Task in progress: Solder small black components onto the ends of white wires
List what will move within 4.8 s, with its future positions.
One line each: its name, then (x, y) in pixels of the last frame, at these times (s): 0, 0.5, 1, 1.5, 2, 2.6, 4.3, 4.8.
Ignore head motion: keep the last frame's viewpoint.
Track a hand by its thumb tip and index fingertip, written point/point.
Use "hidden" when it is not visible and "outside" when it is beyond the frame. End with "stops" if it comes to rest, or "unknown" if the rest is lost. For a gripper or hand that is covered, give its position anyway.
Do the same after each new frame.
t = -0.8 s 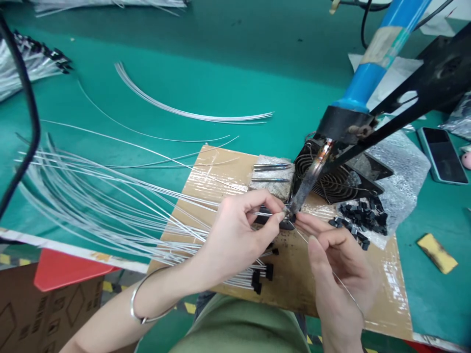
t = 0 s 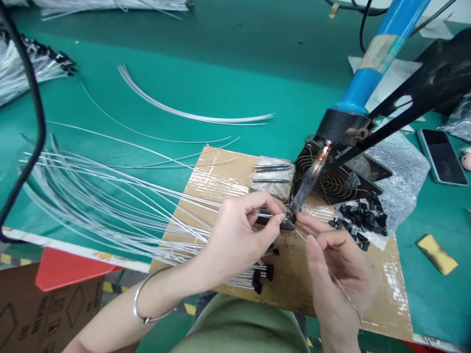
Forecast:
right hand: (307, 236)/(308, 253) (307, 235)/(307, 250) (304, 238)/(306, 252) (302, 235)/(305, 250) (300, 236)/(303, 250) (301, 236)/(302, 249) (297, 235)/(300, 244) (297, 236)/(298, 244)

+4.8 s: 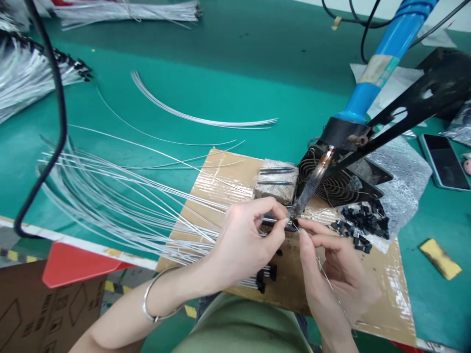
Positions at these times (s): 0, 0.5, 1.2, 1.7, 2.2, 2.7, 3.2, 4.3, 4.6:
thin solder wire: (325, 275) (321, 280) (376, 266) (369, 264) (372, 274) (373, 295) (377, 315) (350, 288) (335, 288)
small black component: (295, 224) (283, 234) hidden hidden hidden hidden hidden hidden hidden
pair of white wires: (172, 166) (172, 166) (172, 166) (160, 164) (132, 196) (166, 197) (171, 206) (183, 201) (182, 199)
small black component: hidden hidden hidden hidden hidden (335, 256) (329, 245) (308, 256) (292, 259)
left hand: (283, 220)/(285, 227) (266, 233)/(273, 242) (223, 167)/(216, 155) (230, 146)/(233, 152) (242, 215)/(237, 228) (265, 258)/(257, 265) (269, 248)/(265, 258) (275, 242)/(276, 255) (277, 241)/(275, 252)
right hand: (301, 236)/(301, 244) (346, 238)/(332, 246) (395, 254)/(360, 248) (375, 248)/(357, 251) (386, 261)/(355, 255) (390, 269)/(355, 262) (332, 252)/(334, 254) (307, 249)/(306, 251) (294, 251)/(291, 257)

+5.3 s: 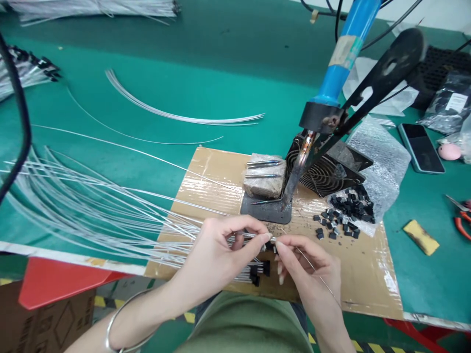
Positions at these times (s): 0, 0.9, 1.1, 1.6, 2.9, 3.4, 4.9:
thin solder wire: (315, 270) (325, 274) (326, 273) (324, 270) (323, 267) (321, 266) (316, 264)
small black component: (275, 246) (284, 243) (285, 241) (283, 239) (283, 239) (281, 238) (282, 217)
left hand: (266, 233)/(269, 244) (269, 234)/(271, 245) (269, 233)/(271, 243) (273, 234)/(272, 246) (279, 234)/(276, 248) (275, 234)/(275, 249) (275, 213)/(273, 222)
right hand: (276, 242)/(274, 248) (287, 237)/(286, 240) (288, 237)/(287, 239) (286, 233)/(283, 235) (285, 234)/(282, 236) (283, 234)/(280, 237) (294, 237)/(297, 251)

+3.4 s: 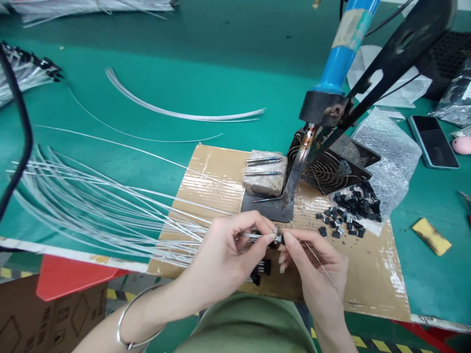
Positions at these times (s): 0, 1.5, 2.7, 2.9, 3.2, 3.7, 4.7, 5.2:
thin solder wire: (324, 268) (318, 266) (323, 255) stops
small black component: (282, 238) (283, 217) (285, 207) stops
left hand: (276, 234)/(276, 249) (276, 212)/(274, 221) (276, 203)/(277, 214) (275, 205)/(276, 215) (275, 205)/(276, 215) (276, 207)/(277, 215) stops
right hand: (284, 234)/(281, 237) (295, 236)/(299, 251) (304, 223)/(304, 241) (304, 223)/(304, 242) (302, 223)/(303, 242) (303, 223)/(304, 241) (299, 223)/(301, 240) (298, 223)/(300, 238)

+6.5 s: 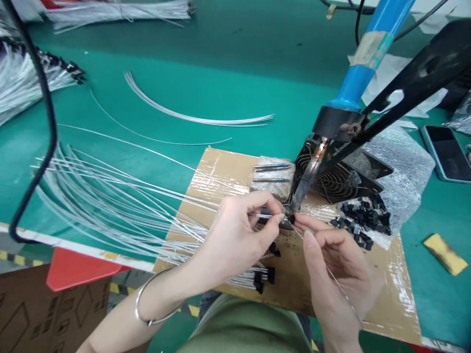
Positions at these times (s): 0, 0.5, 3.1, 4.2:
thin solder wire: (328, 272) (324, 271) (323, 274) (392, 280)
pair of white wires: (182, 197) (182, 198) (182, 198) (175, 209)
small black component: (291, 219) (292, 220) (292, 222) (273, 215)
left hand: (281, 216)/(282, 225) (281, 217)/(281, 227) (281, 219)/(280, 227) (218, 177)/(226, 181)
right hand: (306, 233)/(306, 249) (301, 234)/(303, 249) (298, 234)/(299, 245) (359, 241)/(364, 249)

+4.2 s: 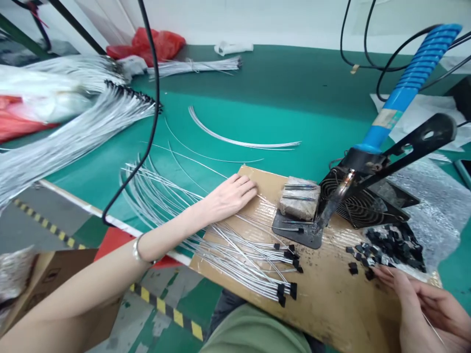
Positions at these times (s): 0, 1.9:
thin solder wire: (427, 320) (420, 340)
long loose white wire: (206, 168) (207, 204)
left hand: (250, 191)/(255, 194) (264, 219)/(265, 228)
right hand: (386, 270)/(393, 281) (381, 282)/(379, 283)

